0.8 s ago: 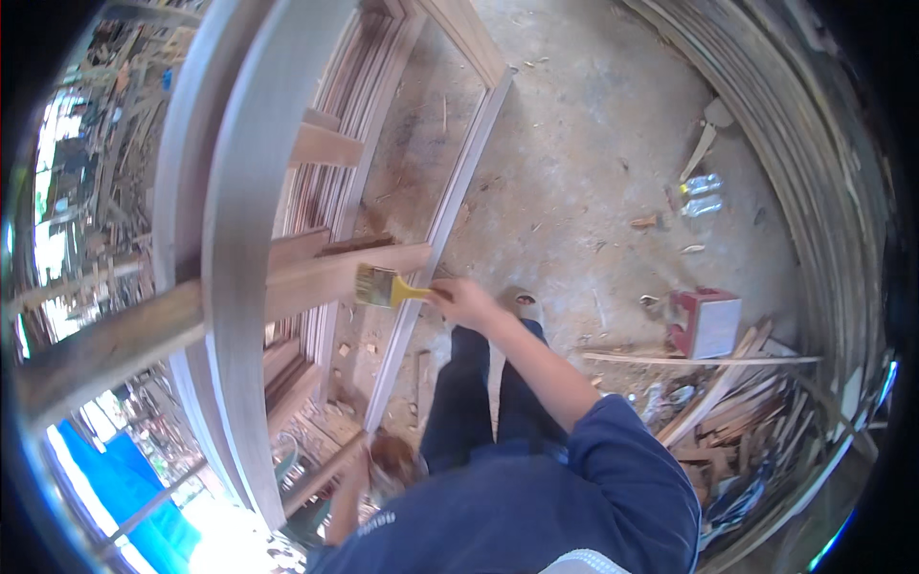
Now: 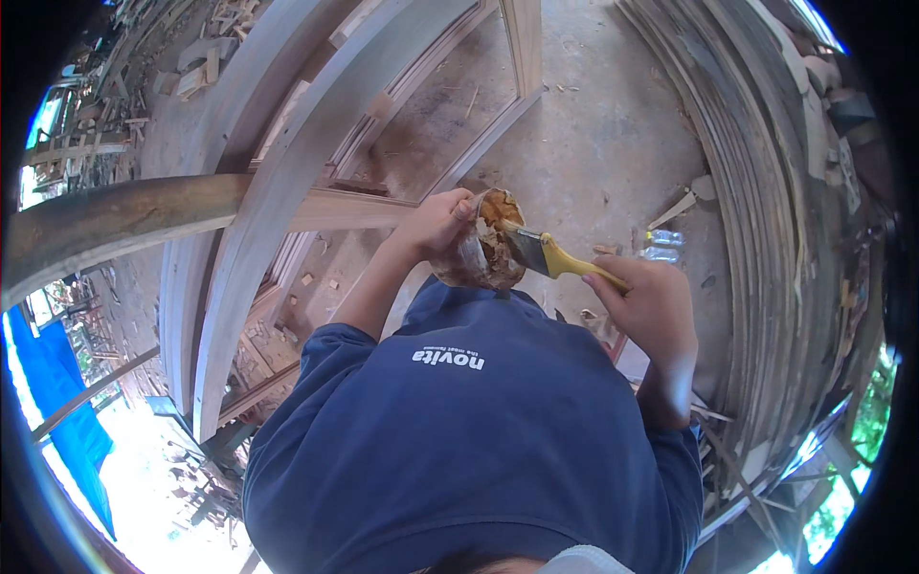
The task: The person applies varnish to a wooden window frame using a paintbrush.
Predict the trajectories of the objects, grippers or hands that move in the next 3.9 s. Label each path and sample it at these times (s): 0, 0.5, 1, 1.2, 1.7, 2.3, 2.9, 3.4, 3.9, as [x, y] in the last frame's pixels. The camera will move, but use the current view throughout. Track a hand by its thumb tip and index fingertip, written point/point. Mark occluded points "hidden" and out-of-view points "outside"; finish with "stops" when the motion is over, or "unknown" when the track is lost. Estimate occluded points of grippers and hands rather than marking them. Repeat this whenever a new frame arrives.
yellow-handled paintbrush: [551, 257] [565, 149] [645, 49] [627, 6] [539, 19] outside [546, 87] [602, 11] [728, 13]
stained varnish cup: [481, 244] [555, 132] [611, 51] [569, 48] [558, 186] [562, 192] [513, 198] [556, 140] [714, 24]
left hand: [470, 206]/[473, 207] [538, 93]/[535, 113] [590, 17]/[578, 43] [530, 22]/[536, 41] [515, 166]/[518, 184] [518, 168]/[537, 180] [512, 182]/[498, 184] [520, 116]/[539, 120] outside
right hand: [595, 275]/[598, 269] [590, 154]/[600, 159] [679, 57]/[675, 63] [657, 26]/[653, 34] [554, 31]/[551, 30] [561, 12]/[554, 17] [547, 95]/[548, 101] [617, 28]/[617, 39] [746, 40]/[715, 38]

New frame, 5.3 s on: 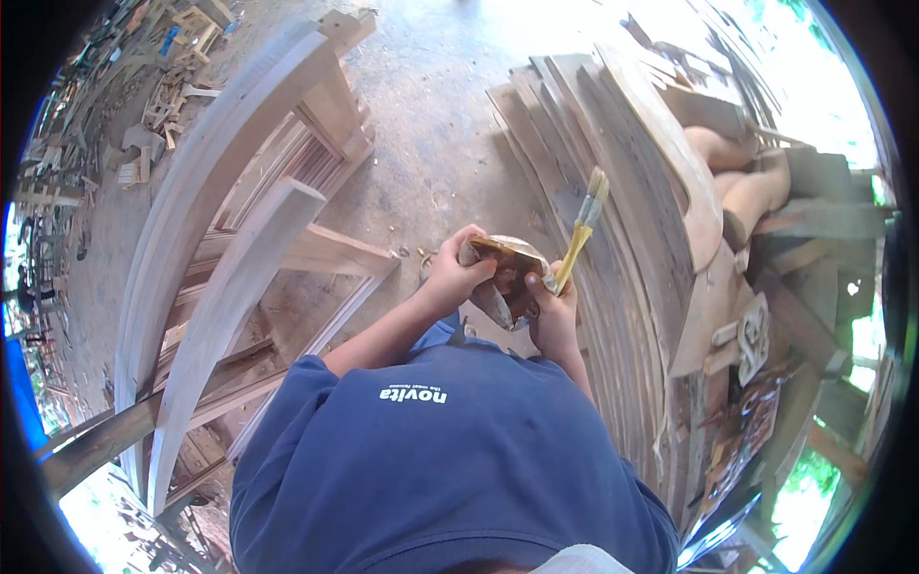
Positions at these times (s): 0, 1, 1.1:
yellow-handled paintbrush: [582, 230] [482, 24] [479, 17]
stained varnish cup: [505, 278] [491, 47] [491, 40]
left hand: [492, 266]/[491, 247] [471, 42]/[467, 26] [473, 34]/[465, 23]
right hand: [528, 276]/[545, 275] [510, 38]/[513, 35] [509, 32]/[511, 29]

